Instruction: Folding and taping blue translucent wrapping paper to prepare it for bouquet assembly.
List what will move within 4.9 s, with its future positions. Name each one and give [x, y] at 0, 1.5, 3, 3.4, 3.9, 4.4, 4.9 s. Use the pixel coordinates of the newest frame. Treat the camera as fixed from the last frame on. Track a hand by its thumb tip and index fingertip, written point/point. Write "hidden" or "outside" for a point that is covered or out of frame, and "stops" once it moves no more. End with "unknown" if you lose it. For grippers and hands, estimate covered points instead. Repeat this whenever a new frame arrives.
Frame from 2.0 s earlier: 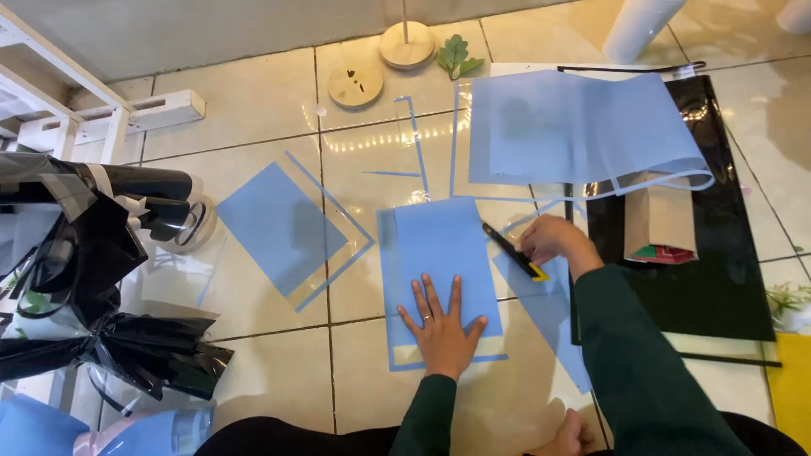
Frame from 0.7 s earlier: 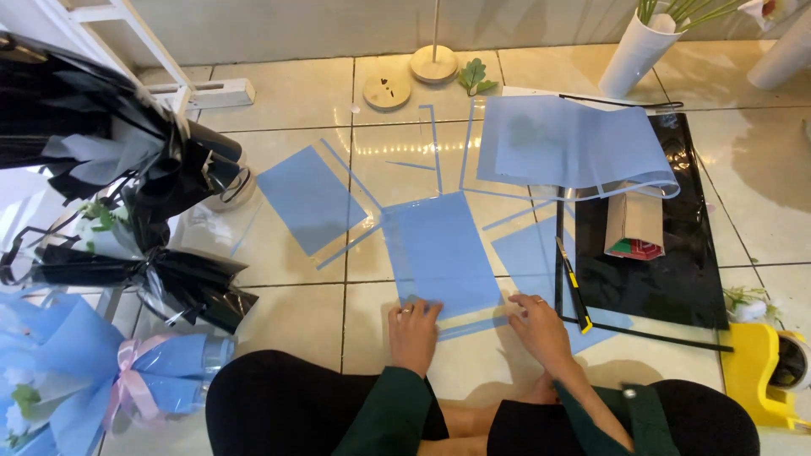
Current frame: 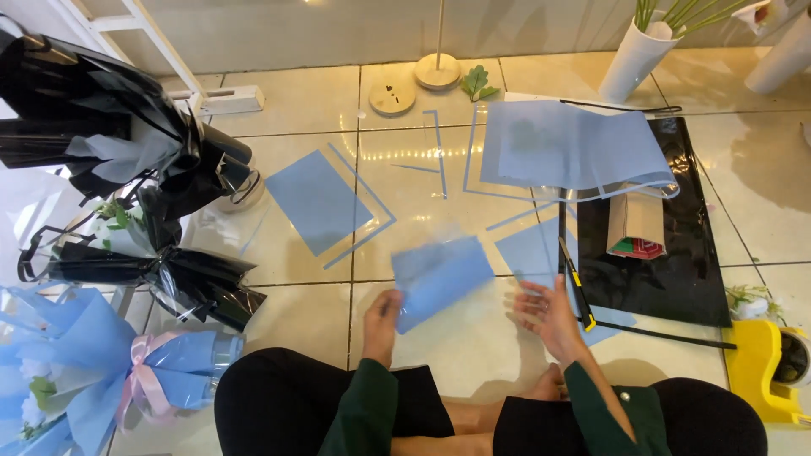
small blue translucent wrapping sheet: [441, 276] [301, 254] [359, 290] [372, 294] [367, 286] [364, 271] [377, 246]
small blue translucent wrapping sheet: hidden [554, 258] [474, 268] stops
left hand: [398, 294]/[406, 295] [357, 305]/[308, 302] [407, 300]/[397, 276] [389, 313]/[367, 289] [366, 311]/[303, 285] [356, 284]/[361, 281] [333, 279]/[319, 278]
right hand: [562, 276]/[523, 284] [589, 264]/[582, 255] [431, 324]/[432, 300] [435, 316]/[431, 286] [401, 315]/[408, 274] [377, 288]/[401, 259] [418, 253]/[435, 218]

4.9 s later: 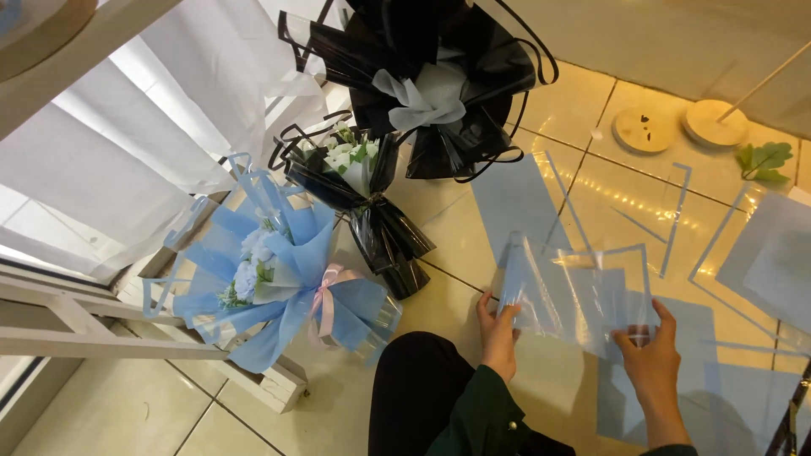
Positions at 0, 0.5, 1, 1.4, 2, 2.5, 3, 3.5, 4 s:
small black-wrapped white rose bouquet: [365, 203] [365, 203] [365, 203] [359, 190] [412, 231] [435, 282] [476, 273] [562, 329] [707, 234]
small blue translucent wrapping sheet: [570, 295] [566, 308] [563, 314] [532, 310] [543, 313] [562, 316] [527, 297] [488, 275] [488, 275]
left hand: [515, 307]/[493, 292] [522, 313]/[512, 296] [537, 324]/[530, 311] [407, 223]/[371, 206] [424, 235]/[423, 246] [449, 292]/[450, 298] [484, 291]/[466, 277] [563, 359]/[524, 318] [542, 324]/[533, 297]
right hand: [617, 331]/[655, 304] [608, 338]/[605, 334] [588, 343]/[577, 342] [581, 350]/[574, 343] [581, 346]/[574, 341] [605, 324]/[642, 304] [502, 224]/[483, 226] [581, 352]/[579, 328] [665, 293]/[678, 271]

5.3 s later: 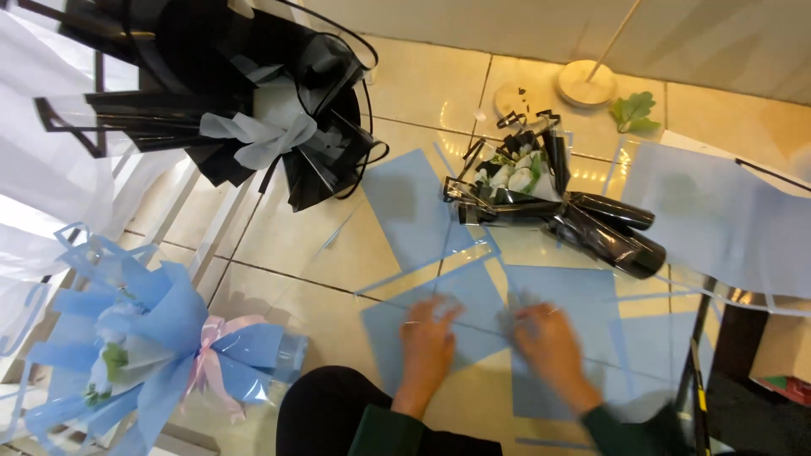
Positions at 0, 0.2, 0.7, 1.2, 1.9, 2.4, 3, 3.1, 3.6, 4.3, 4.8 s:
small blue translucent wrapping sheet: [433, 323] [433, 319] [452, 342] [429, 327] [379, 276] [377, 264] [324, 280] stops
small blue translucent wrapping sheet: [565, 342] [565, 342] [565, 342] [565, 342] [552, 336] [515, 344] [492, 368] [487, 366] [432, 314] [431, 325] [428, 323]
small blue translucent wrapping sheet: [653, 361] [653, 361] [653, 361] [653, 361] [653, 361] [653, 361] [653, 361] [653, 361] [604, 365] [540, 363] [533, 357]
left hand: [447, 337]/[462, 307] [409, 332]/[358, 311] [405, 336]/[369, 297] [382, 318]/[370, 311] [370, 325]/[318, 336] [410, 322]/[385, 300] [446, 338]/[416, 305] [461, 360]/[456, 315] [426, 334]/[393, 307] [454, 356]/[431, 311] [442, 343]/[433, 310]
right hand: [519, 328]/[517, 317] [493, 328]/[523, 304] [512, 356]/[554, 318] [505, 356]/[498, 338] [539, 352]/[539, 347] [488, 378]/[485, 361] [501, 378]/[502, 337] [541, 341]/[552, 315] [530, 351]/[521, 331] [530, 356]/[585, 333] [557, 348]/[617, 343]

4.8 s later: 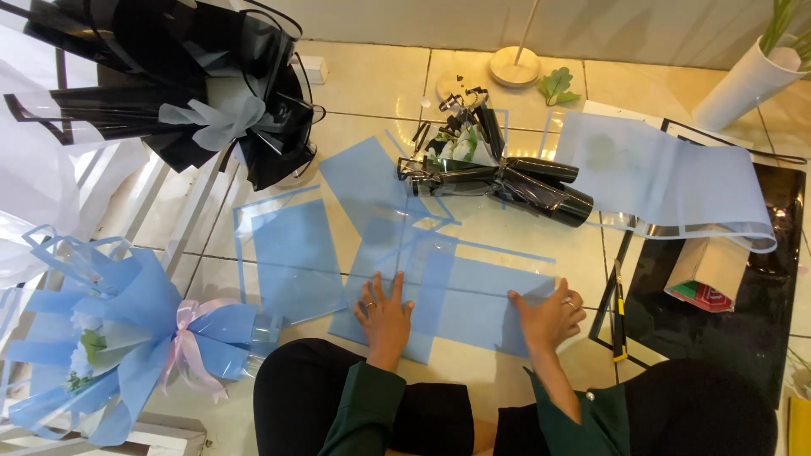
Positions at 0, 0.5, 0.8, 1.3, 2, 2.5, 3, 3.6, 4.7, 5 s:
small black-wrapped white rose bouquet: [494, 172] [494, 172] [494, 172] [494, 172] [492, 171] [518, 178] [538, 176] [538, 177] [564, 209] [564, 209]
small blue translucent wrapping sheet: [488, 301] [474, 298] [463, 295] [461, 288] [459, 272] [454, 267] [433, 249] [432, 244] [433, 233] [434, 237]
left hand: [410, 306]/[398, 277] [408, 299]/[398, 269] [408, 289]/[405, 275] [415, 286]/[402, 264] [416, 276]/[406, 259] [405, 270]/[393, 257] [389, 267]/[376, 256] [386, 267]/[372, 256] [383, 267]/[375, 249] [391, 272]/[385, 247]
right hand: [512, 296]/[562, 284] [514, 295]/[553, 282] [497, 293]/[531, 276] [541, 230]/[570, 206] [521, 224]/[538, 191] [516, 239]/[557, 214] [526, 247]/[570, 223] [526, 245]/[569, 225] [517, 237]/[553, 211] [475, 261]/[499, 242]

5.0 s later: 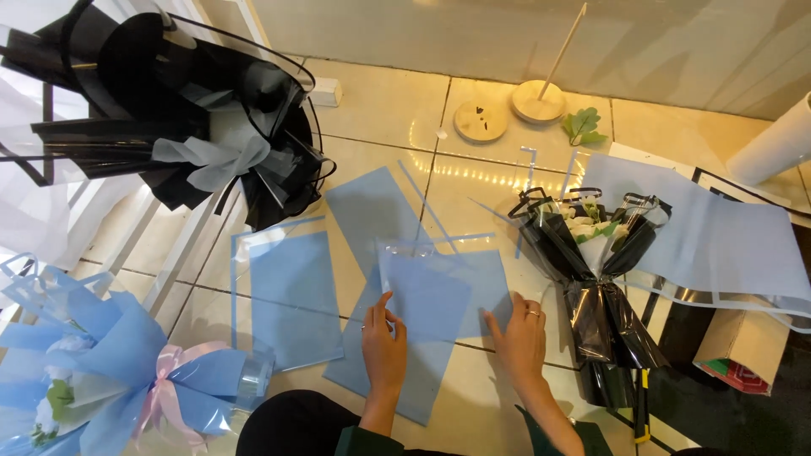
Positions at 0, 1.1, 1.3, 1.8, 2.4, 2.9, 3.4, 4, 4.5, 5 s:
small blue translucent wrapping sheet: [446, 291] [430, 288] [429, 286] [429, 288] [432, 288] [434, 285] [436, 287] [441, 315] [451, 340] [449, 335]
left hand: [396, 322]/[392, 294] [415, 322]/[415, 312] [421, 325]/[417, 310] [418, 329]/[417, 314] [414, 315]/[409, 310] [419, 326]/[414, 307] [414, 315]/[410, 321] [431, 351]/[416, 335] [425, 379]/[406, 361] [447, 375]/[438, 340]
right hand: [487, 313]/[515, 294] [454, 325]/[460, 330] [451, 331]/[457, 337] [454, 329]/[448, 320] [453, 323]/[457, 322] [450, 325]/[448, 319] [469, 312]/[472, 299] [464, 345]/[467, 351] [462, 388]/[497, 350] [458, 378]/[484, 344]

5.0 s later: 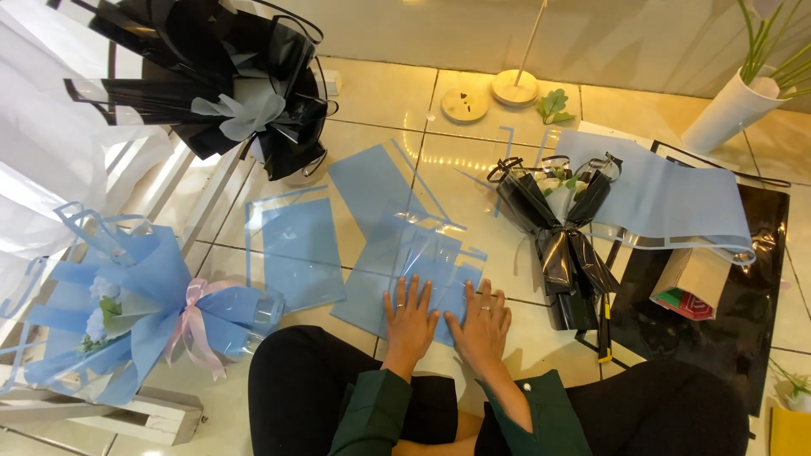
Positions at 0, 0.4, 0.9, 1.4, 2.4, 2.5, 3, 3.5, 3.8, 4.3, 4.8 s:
left hand: [436, 311]/[428, 283] [440, 306]/[425, 273] [411, 296]/[396, 275] [409, 303]/[420, 275] [425, 302]/[425, 272] [425, 301]/[423, 274] [414, 303]/[421, 285] [410, 304]/[416, 284] [412, 303]/[416, 282] [423, 289]/[418, 264] [418, 271]/[412, 255]
right hand: [446, 314]/[468, 286] [439, 308]/[460, 279] [442, 310]/[466, 280] [445, 309]/[470, 282] [448, 303]/[460, 280] [447, 304]/[459, 280] [451, 313]/[454, 283] [447, 325]/[451, 285] [444, 321]/[451, 285] [452, 303]/[465, 270] [448, 290]/[463, 258]

